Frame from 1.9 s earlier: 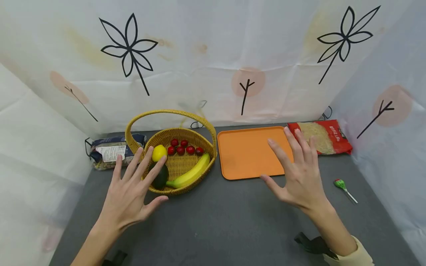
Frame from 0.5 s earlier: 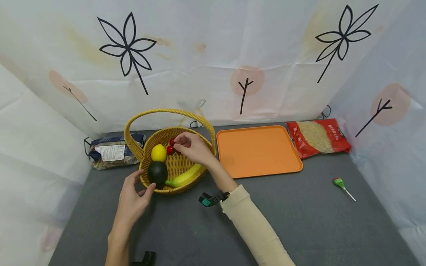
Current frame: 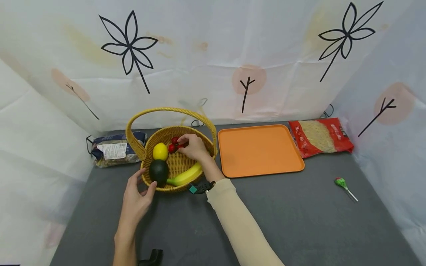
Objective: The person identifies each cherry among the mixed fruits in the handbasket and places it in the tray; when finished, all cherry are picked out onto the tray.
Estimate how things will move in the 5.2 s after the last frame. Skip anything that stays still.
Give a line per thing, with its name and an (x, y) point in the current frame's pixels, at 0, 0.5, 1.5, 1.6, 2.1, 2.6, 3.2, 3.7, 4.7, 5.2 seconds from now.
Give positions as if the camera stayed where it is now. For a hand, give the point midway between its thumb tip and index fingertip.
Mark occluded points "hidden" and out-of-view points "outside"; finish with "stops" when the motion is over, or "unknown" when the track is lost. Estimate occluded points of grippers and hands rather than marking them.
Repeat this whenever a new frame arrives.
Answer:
red cherry: hidden (180, 149) (173, 147) (173, 148) (202, 162) (234, 141) (227, 139) stops
right hand: (176, 146) (177, 149) (170, 148) (170, 150) (196, 166) (229, 144) (223, 139) (225, 136) (182, 155) (166, 149)

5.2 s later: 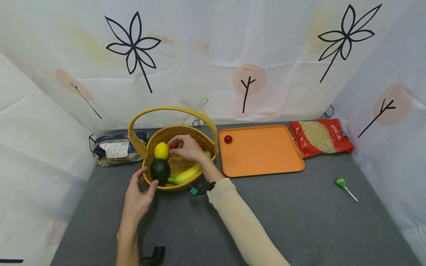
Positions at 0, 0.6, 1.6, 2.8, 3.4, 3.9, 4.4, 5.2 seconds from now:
red cherry: (172, 148) (172, 148) (173, 151) (208, 156) (243, 139) stops
right hand: (168, 148) (169, 149) (170, 153) (206, 159) (240, 140) (239, 138) (241, 136) (211, 153)

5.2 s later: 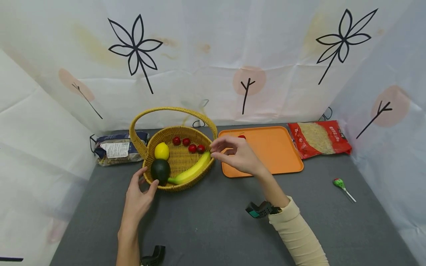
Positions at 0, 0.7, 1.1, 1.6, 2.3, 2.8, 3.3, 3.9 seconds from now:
red cherry: (186, 142) (186, 142) (186, 142) (183, 141) (179, 148) (178, 146) (175, 148) (200, 161)
right hand: (211, 153) (174, 145) (176, 142) (177, 143) (176, 150) (174, 148) (171, 150) (197, 165)

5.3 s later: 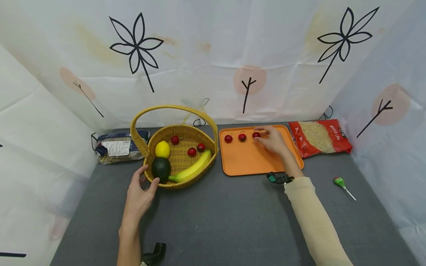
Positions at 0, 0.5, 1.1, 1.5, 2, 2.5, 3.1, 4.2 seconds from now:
right hand: (254, 133) (243, 134) (189, 151) (171, 143) stops

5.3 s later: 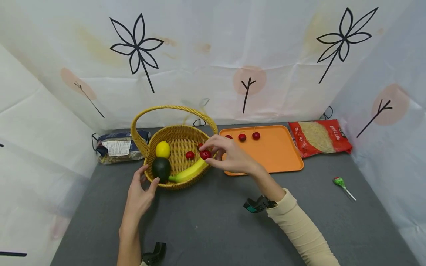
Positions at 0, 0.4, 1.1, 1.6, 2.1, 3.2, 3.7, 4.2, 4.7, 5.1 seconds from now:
red cherry: (206, 155) (229, 158) stops
red cherry: (190, 155) (190, 155) (190, 155) (190, 155) (190, 155) (185, 155) (183, 157) (180, 154) (185, 155) (220, 156)
right hand: (202, 158) (227, 160) (230, 159) (221, 159) (183, 157) (182, 157) (181, 160) (176, 157) (182, 158) (216, 159)

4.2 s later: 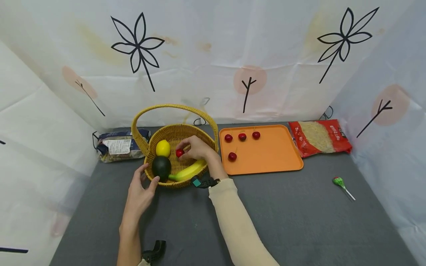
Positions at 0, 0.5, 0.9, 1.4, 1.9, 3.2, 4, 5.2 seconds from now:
red cherry: (180, 153) (185, 154) (220, 155) (246, 149) (246, 152) stops
right hand: (177, 155) (182, 157) (216, 158) (243, 151) (243, 152) (242, 154) (233, 153) (197, 157)

